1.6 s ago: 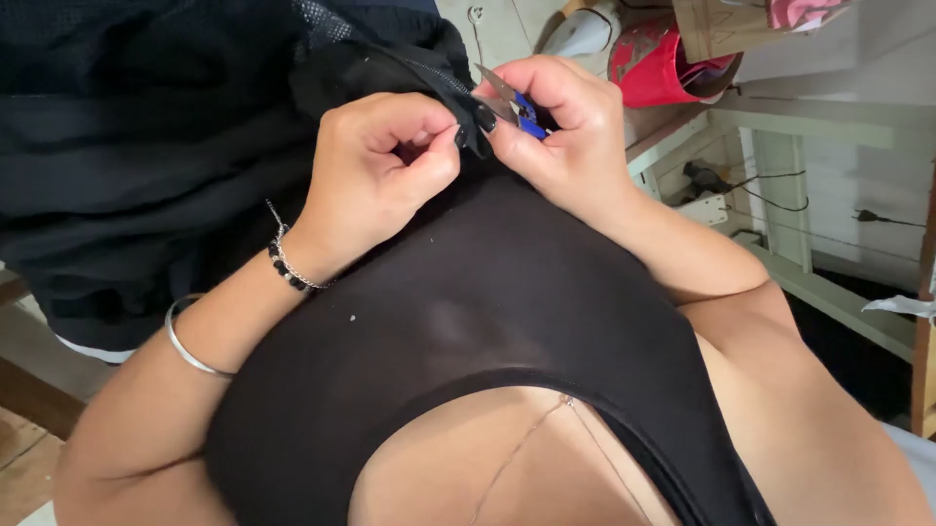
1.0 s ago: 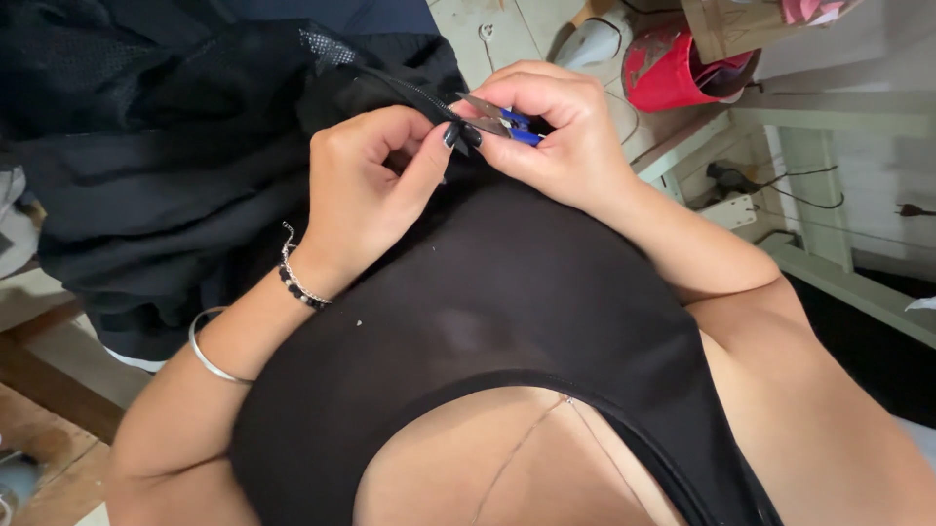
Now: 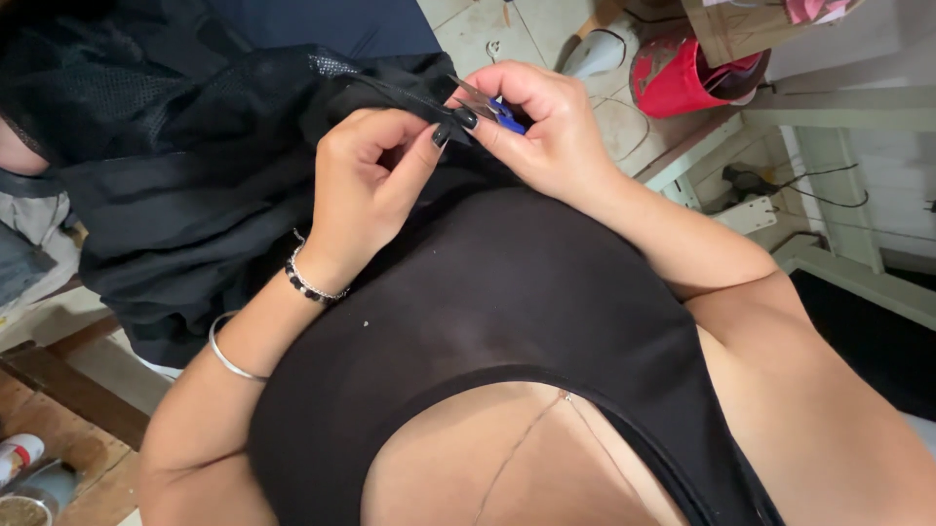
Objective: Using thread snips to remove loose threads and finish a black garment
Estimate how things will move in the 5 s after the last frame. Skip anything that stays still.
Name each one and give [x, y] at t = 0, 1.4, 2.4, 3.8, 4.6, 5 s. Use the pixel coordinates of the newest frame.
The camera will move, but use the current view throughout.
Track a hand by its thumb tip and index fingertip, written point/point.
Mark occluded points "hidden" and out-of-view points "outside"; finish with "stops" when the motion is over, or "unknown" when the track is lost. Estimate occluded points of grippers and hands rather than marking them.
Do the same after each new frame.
black zippered jacket: [219, 153] [224, 191] [218, 186] [211, 172] [219, 169] [211, 183]
blue-handled thread snips: [491, 110] [494, 128] [494, 122] [507, 114] [525, 86] [535, 115]
left hand: [440, 130]/[433, 158] [450, 116]/[443, 151] [453, 119]/[458, 139] [452, 127]/[430, 172] [453, 123]/[441, 152] [442, 115]/[441, 151]
right hand: [471, 116]/[461, 102] [506, 128]/[504, 165] [501, 121]/[514, 162] [484, 117]/[474, 105] [480, 101]/[485, 106] [552, 120]/[544, 112]

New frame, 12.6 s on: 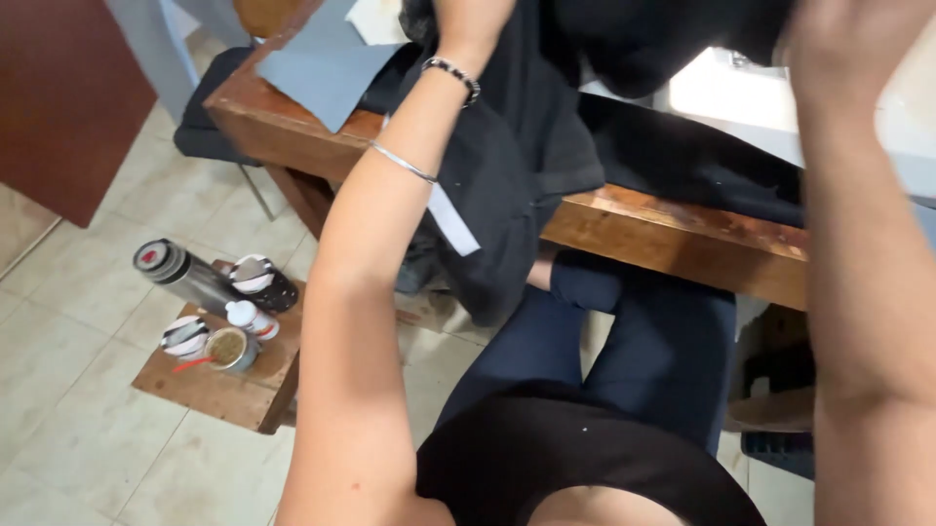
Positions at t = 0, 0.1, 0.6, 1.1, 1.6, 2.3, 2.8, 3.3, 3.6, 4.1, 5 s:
black zippered jacket: [534, 124] [533, 120] [731, 318] [599, 368] [627, 356] [602, 343] [622, 346] [611, 353] [610, 352] [618, 341] [622, 346]
blue-handled thread snips: hidden hidden hidden [805, 435] [808, 436] [783, 457] [793, 476] [792, 475] [795, 466] [794, 475] [806, 466]
right hand: [732, 84]/[731, 63] [764, 136]/[761, 116] [812, 363]/[812, 345] [759, 435]/[772, 428] [773, 431]/[766, 419] [749, 442]/[747, 434] [759, 454]/[756, 448] [759, 454]/[758, 457] [758, 453]/[755, 452] [762, 457]/[760, 450] [789, 449]/[782, 441]

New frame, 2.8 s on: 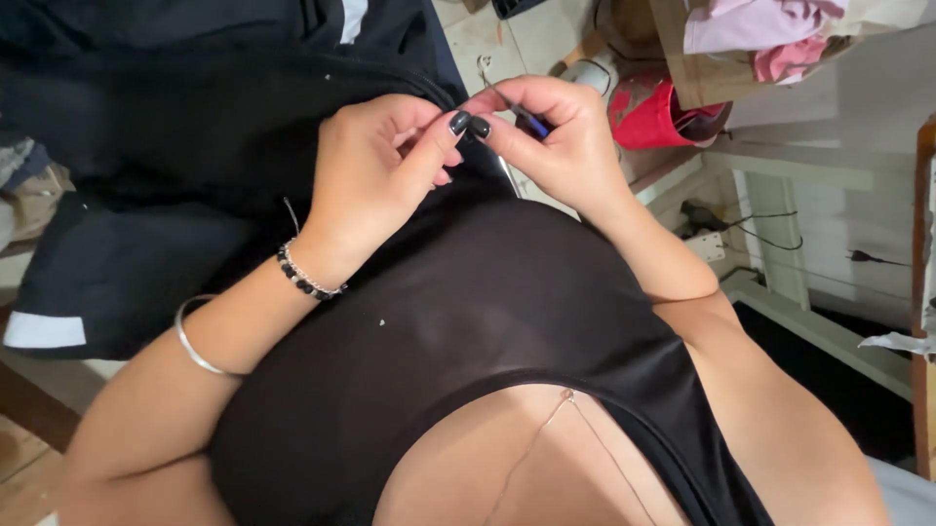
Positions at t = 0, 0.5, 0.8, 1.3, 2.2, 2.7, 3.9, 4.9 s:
black zippered jacket: [197, 131] [206, 148] [206, 148] [185, 128] [203, 125] [195, 175] [198, 166] [211, 170]
blue-handled thread snips: [522, 115] [522, 108] [519, 92] [523, 110] [527, 99] [484, 135] [485, 135] [511, 125]
left hand: [459, 112]/[453, 149] [452, 126]/[461, 139] [451, 124]/[452, 142] [446, 119]/[448, 145] [453, 117]/[453, 142] [449, 134]/[452, 145] [451, 138]/[453, 152] [447, 151]/[449, 160]
right hand: [478, 120]/[473, 109] [480, 112]/[482, 112] [478, 111]/[477, 108] [484, 117]/[479, 107] [500, 95]/[491, 80] [503, 145]/[483, 168] [501, 138]/[493, 179] [476, 125]/[478, 124]

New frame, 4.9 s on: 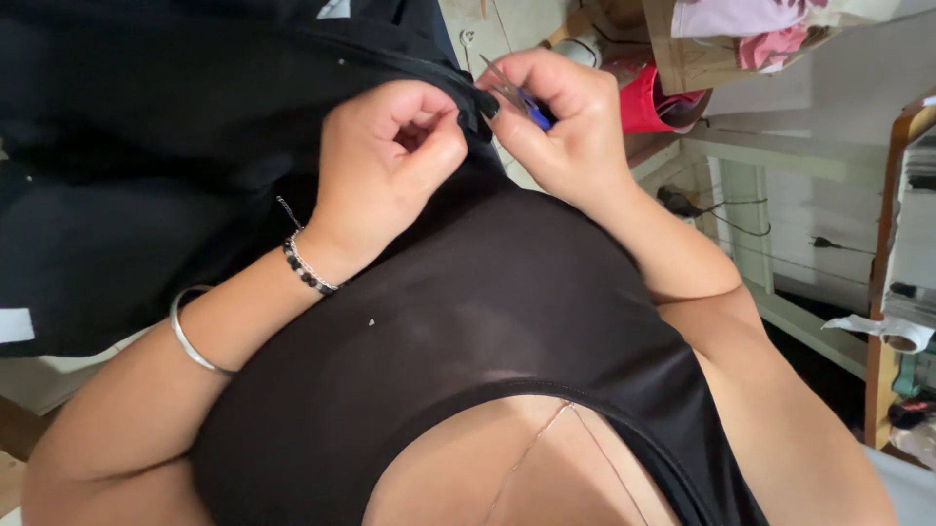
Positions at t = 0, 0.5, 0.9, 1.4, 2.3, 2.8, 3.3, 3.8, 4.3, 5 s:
black zippered jacket: [183, 139] [185, 117] [188, 113] [204, 116] [201, 121] [203, 122] [208, 122] [215, 121] [212, 120] [219, 124]
blue-handled thread snips: [522, 99] [537, 99] [543, 114] [546, 80] [547, 101] [534, 104] [520, 121] [515, 126] [510, 132] [502, 129]
left hand: [452, 126]/[453, 137] [470, 116]/[463, 144] [472, 119]/[467, 137] [470, 111]/[468, 128] [472, 116]/[472, 126] [463, 121]/[460, 131] [465, 122]/[464, 129] [464, 116]/[465, 128] [470, 122]/[472, 130] [472, 132]/[479, 140]
right hand: [484, 98]/[485, 98] [489, 100]/[490, 95] [501, 104]/[496, 96] [505, 89]/[494, 94] [489, 111]/[501, 90] [499, 103]/[497, 103] [510, 115]/[500, 107] [564, 117]/[526, 131] [526, 146]/[504, 158] [516, 143]/[507, 163]

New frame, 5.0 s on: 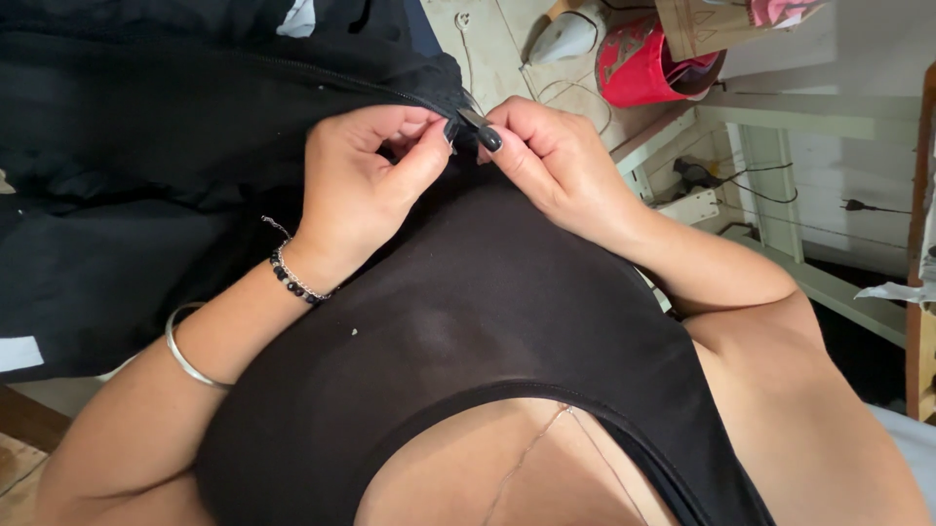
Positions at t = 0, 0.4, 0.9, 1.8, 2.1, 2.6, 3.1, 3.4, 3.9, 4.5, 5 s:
blue-handled thread snips: [475, 123] [480, 128] [499, 123] [502, 118] [512, 104] [480, 136] [476, 134] [475, 135] [475, 136] [487, 122] [490, 110]
left hand: [444, 128]/[453, 135] [447, 134]/[452, 135] [437, 132]/[446, 143] [440, 138]/[434, 147] [442, 138]/[432, 143] [446, 132]/[441, 135] [455, 139]/[443, 130] [456, 141]/[448, 137] [452, 138]/[448, 144] [439, 140]/[438, 155] [432, 143]/[429, 153]
right hand: [489, 136]/[486, 157] [490, 134]/[496, 171] [473, 119]/[463, 105] [477, 120]/[470, 115] [477, 114]/[475, 107] [498, 148]/[483, 160] [491, 139]/[476, 161] [488, 138]/[477, 163] [488, 135]/[482, 170] [464, 125]/[454, 108] [462, 122]/[459, 116]

